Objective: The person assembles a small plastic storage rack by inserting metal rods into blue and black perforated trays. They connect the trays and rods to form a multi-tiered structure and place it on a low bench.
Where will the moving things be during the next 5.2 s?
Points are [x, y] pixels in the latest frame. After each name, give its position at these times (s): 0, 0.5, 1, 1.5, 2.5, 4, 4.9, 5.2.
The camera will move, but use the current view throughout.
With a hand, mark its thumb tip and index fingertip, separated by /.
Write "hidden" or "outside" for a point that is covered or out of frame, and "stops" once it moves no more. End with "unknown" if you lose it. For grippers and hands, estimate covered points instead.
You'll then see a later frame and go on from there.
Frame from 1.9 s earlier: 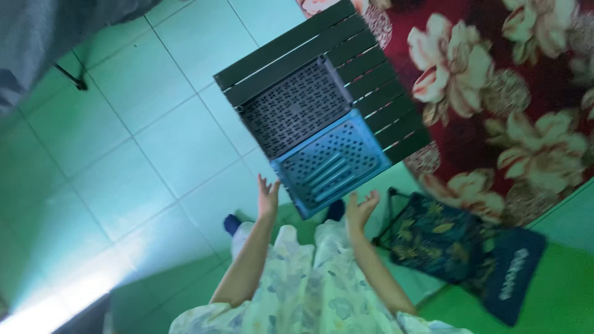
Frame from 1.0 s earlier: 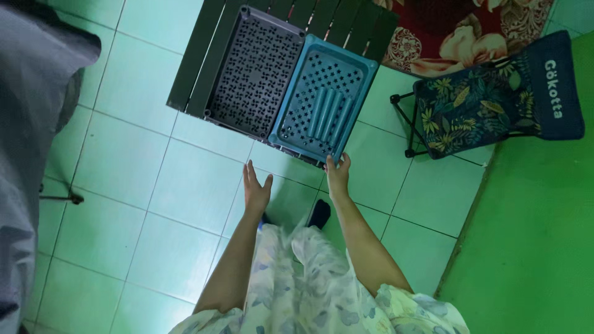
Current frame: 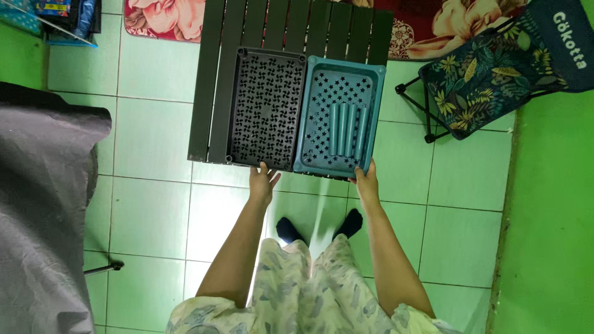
black perforated tray: [265, 110] [268, 107] [271, 104] [266, 106] [263, 106] [250, 163] [238, 156] [235, 152]
blue perforated tray: [340, 118] [343, 117] [347, 116] [340, 118] [339, 114] [319, 182] [298, 165] [298, 165]
left hand: [264, 162]/[260, 158] [269, 163]/[253, 157] [267, 164]/[250, 157] [268, 163]/[253, 155] [270, 165]/[249, 166] [315, 218]/[309, 219] [333, 206]/[329, 223] [345, 211]/[342, 228]
right hand: [358, 168]/[367, 155] [357, 167]/[366, 155] [359, 167]/[367, 155] [354, 167]/[363, 156] [350, 164]/[361, 153] [354, 163]/[352, 144] [258, 113]/[261, 107] [253, 103]/[258, 101]

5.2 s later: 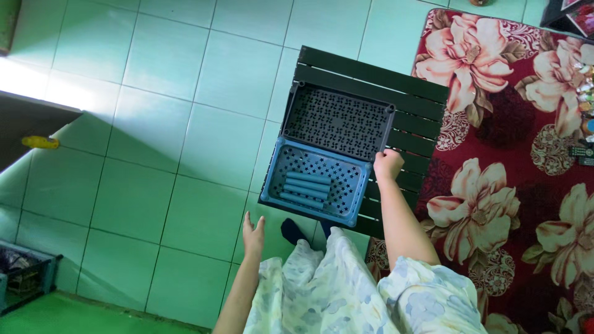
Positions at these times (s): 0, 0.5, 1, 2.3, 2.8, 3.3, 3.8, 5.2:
blue perforated tray: [316, 182] [316, 182] [310, 187] [295, 194] [295, 197] [294, 189] [297, 200] [306, 185]
left hand: [262, 217]/[246, 210] [266, 226]/[249, 219] [268, 234]/[254, 228] [240, 248]/[226, 238] [234, 252]/[223, 240] [244, 250]/[234, 238] [251, 232]/[235, 215] [259, 246]/[247, 231]
right hand: [380, 151]/[381, 155] [375, 150]/[383, 148] [340, 221]/[352, 203] [307, 244]/[322, 223] [307, 247]/[321, 226] [310, 240]/[326, 218] [329, 234]/[346, 223] [338, 216]/[338, 220]

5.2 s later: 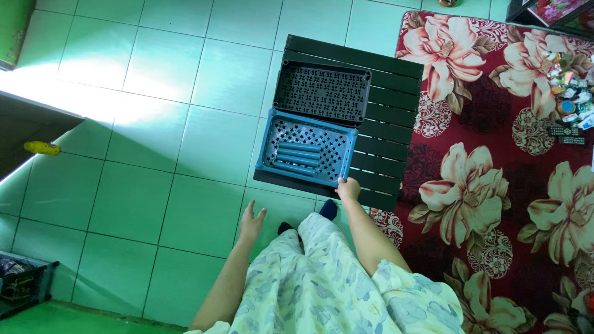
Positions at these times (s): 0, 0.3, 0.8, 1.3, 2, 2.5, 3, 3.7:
left hand: [266, 209]/[252, 198] [266, 208]/[253, 197] [265, 209]/[252, 199] [266, 211]/[253, 200] [267, 211]/[254, 201] [264, 214]/[251, 204] [261, 223]/[247, 216] [283, 210]/[269, 205]
right hand: [339, 176]/[340, 180] [337, 177]/[343, 179] [337, 176]/[346, 178] [335, 177]/[343, 178] [337, 177]/[344, 178] [354, 150]/[365, 149] [361, 115]/[361, 120] [360, 123]/[358, 125]

